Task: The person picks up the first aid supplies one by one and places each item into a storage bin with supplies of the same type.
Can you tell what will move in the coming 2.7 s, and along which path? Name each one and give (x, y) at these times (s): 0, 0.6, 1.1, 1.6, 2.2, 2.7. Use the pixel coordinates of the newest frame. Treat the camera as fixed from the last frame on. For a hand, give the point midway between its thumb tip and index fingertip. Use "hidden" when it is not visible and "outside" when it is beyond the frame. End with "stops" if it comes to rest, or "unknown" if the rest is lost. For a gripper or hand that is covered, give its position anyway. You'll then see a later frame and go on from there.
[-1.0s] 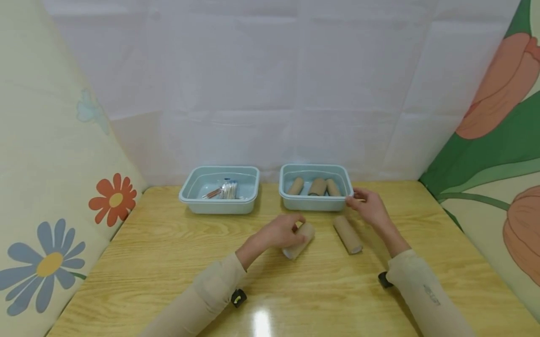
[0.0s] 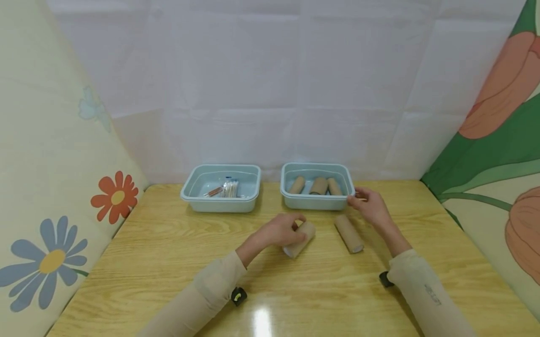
thick tan bandage roll: (300, 239) (301, 236) (307, 223) (308, 195) (303, 177) (294, 173)
left hand: (288, 227) (290, 223) (295, 208) (293, 182) (286, 166) (276, 164)

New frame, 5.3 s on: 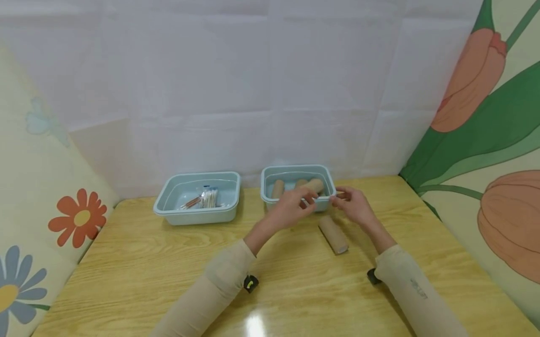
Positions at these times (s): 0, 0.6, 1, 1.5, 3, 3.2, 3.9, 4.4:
long tan bandage roll: (333, 235) (333, 235) (334, 235) (330, 238) (323, 214) (322, 202) (295, 187) (284, 182)
left hand: (299, 201) (313, 224) (317, 234) (313, 238) (306, 214) (302, 203) (280, 176) (266, 169)

